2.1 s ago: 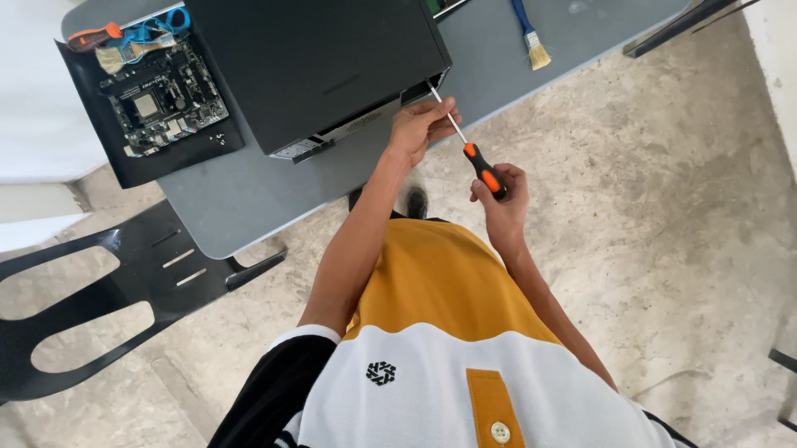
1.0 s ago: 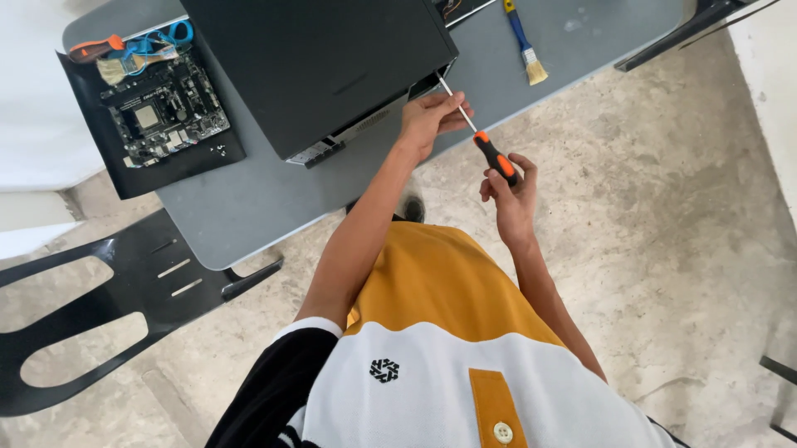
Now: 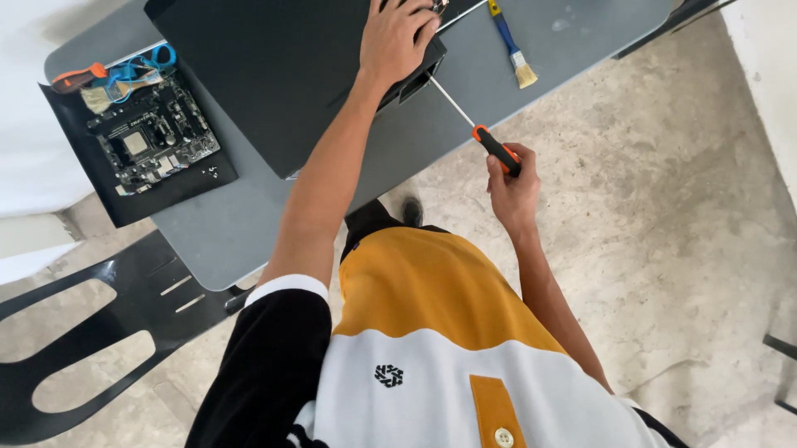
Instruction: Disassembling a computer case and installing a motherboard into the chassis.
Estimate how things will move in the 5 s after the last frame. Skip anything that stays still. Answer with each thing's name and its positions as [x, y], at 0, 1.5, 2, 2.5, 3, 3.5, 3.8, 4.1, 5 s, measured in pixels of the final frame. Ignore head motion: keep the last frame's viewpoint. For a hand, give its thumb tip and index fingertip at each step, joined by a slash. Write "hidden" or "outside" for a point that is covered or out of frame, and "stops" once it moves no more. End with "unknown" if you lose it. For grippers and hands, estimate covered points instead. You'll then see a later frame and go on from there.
orange and black screwdriver: [478, 129] [477, 133] [509, 134] [457, 78] stops
black computer case: [296, 68] [296, 68] [296, 68] [296, 68] [299, 59] [320, 63] [341, 57] [322, 60] [240, 164]
right hand: [492, 158]/[503, 151] [497, 149]/[482, 164] [519, 149]/[512, 155] [465, 112]/[476, 94] [433, 23]/[428, 34] [416, 6]/[394, 21] outside outside [261, 97]/[265, 106]

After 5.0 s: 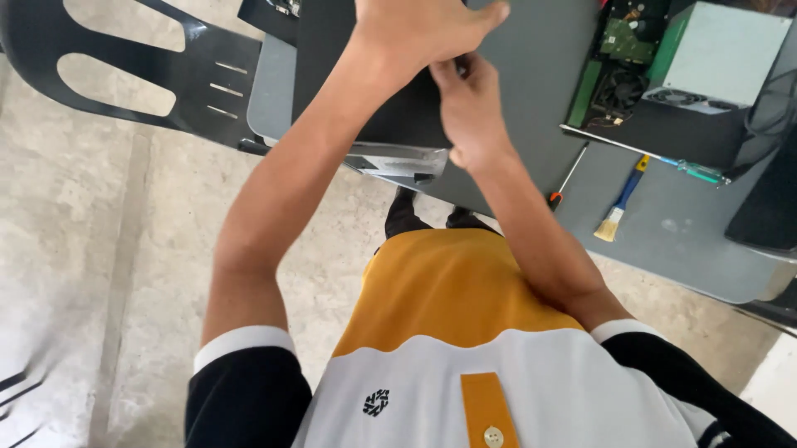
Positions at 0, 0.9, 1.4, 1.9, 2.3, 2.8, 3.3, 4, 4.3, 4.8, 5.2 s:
black computer case: [371, 81] [386, 79] [368, 39] [354, 41] [370, 48] [452, 74] [460, 80] [456, 96] [459, 140] stops
metal I/O shield plate: hidden [483, 118] [449, 125] [507, 128] [473, 137] [606, 157] [572, 110] [481, 142] [462, 145] [468, 153] [468, 134]
left hand: [489, 18]/[441, 47] [443, 46]/outside [422, 59]/outside [419, 64]/[451, 23] [458, 74]/[480, 68] [409, 41]/[427, 12] [402, 52]/[402, 43] [399, 60]/[400, 36] [437, 120]/[444, 117] [448, 122]/[450, 126] [457, 136]/[457, 135]
right hand: [431, 50]/[427, 56] [420, 161]/[418, 135] [454, 137]/[458, 118] [497, 147]/[497, 144] [463, 132]/[463, 131] [571, 175]/[570, 181] [556, 140]/[563, 151] [479, 160]/[503, 161] [472, 159]/[485, 152] [482, 159]/[478, 150] [477, 151]/[480, 147]

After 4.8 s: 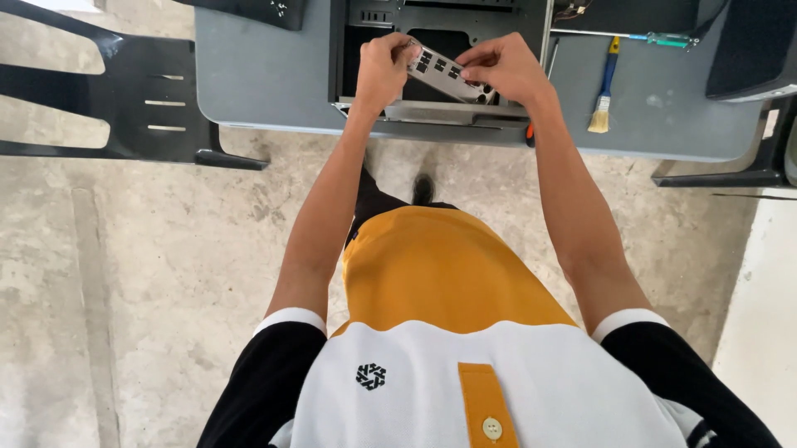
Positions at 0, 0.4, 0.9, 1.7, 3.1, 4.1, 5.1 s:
metal I/O shield plate: [445, 73] [439, 51] [440, 54] [443, 68] hidden hidden hidden
left hand: [416, 44]/[419, 49] [431, 51]/[430, 54] [430, 51]/[429, 51] [432, 67]/[433, 50] [386, 114]/[388, 119] [385, 116]/[392, 109] [383, 115]/[389, 107]
right hand: [462, 70]/[455, 63] [454, 65]/[456, 60] [449, 72]/[452, 67] [459, 53]/[452, 55] [448, 65]/[455, 97] [486, 119]/[473, 117] [484, 116]/[471, 115]

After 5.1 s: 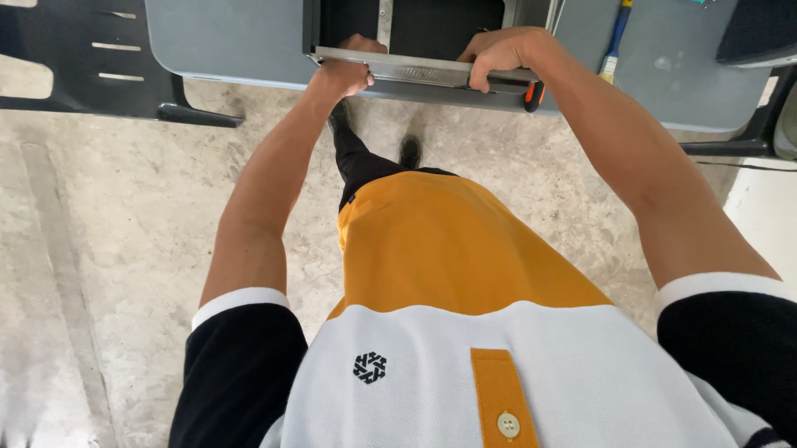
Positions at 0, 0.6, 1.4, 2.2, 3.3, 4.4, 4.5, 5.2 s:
left hand: [367, 81]/[375, 72] [361, 81]/[379, 77] [377, 82]/[384, 69] [392, 80]/[390, 76] [411, 78]/[384, 68] [406, 84]/[398, 81] stops
right hand: [479, 91]/[464, 88] [480, 96]/[458, 89] [482, 93]/[459, 81] [483, 93]/[459, 78] [478, 90]/[458, 71] [481, 99]/[473, 97] [479, 100]/[475, 98] [478, 93]/[460, 87]

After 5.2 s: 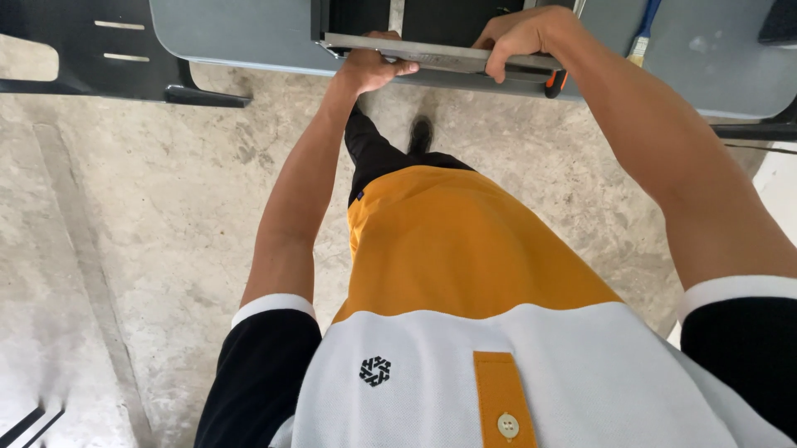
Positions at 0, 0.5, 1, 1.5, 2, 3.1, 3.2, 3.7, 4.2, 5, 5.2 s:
black computer case: [442, 20] [442, 20] [442, 20] [442, 20] [442, 20] [442, 20] [442, 20] [442, 20] [442, 20] outside outside
left hand: [421, 65]/[407, 63] [421, 64]/[411, 62] [421, 66]/[408, 63] [416, 83]/[405, 67] [418, 87]/[401, 64] [401, 90]/[391, 45] [390, 100]/[375, 48] [351, 140]/[350, 133] [288, 77]/[290, 70] outside outside
right hand: [494, 81]/[474, 72] [492, 81]/[467, 64] [489, 87]/[469, 73] [446, 30]/[452, 57] [448, 25]/[450, 52] [444, 26]/[444, 51] [453, 34]/[454, 35] [544, 284]/[540, 276] [405, 165]/[402, 149] [527, 27]/[578, 28] [541, 27]/[572, 37]

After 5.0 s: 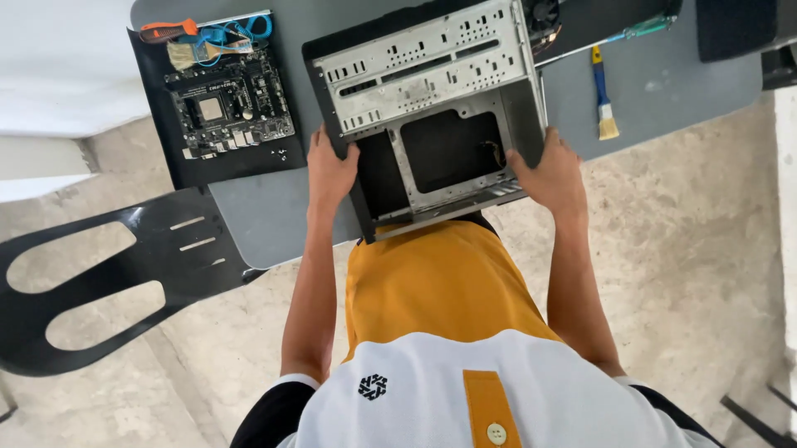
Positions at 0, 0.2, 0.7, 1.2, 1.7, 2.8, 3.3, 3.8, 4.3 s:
black motherboard: [229, 106] [229, 106] [229, 106] [228, 105] [220, 108] [215, 135] [370, 193] [414, 144] [429, 163]
left hand: [350, 139]/[322, 120] [341, 144]/[318, 119] [310, 138]/[301, 131] [234, 130]/[243, 141] [223, 128]/[227, 141] [212, 149]/[214, 156] [358, 223]/[351, 230] [438, 170]/[412, 182] [441, 177]/[435, 191]
right hand: [507, 154]/[545, 133] [518, 152]/[543, 140] [536, 65]/[552, 55] [542, 79]/[553, 77] [476, 154]/[464, 129] [505, 148]/[507, 156] [498, 137]/[508, 146] [510, 144]/[515, 150] [507, 143]/[508, 151]

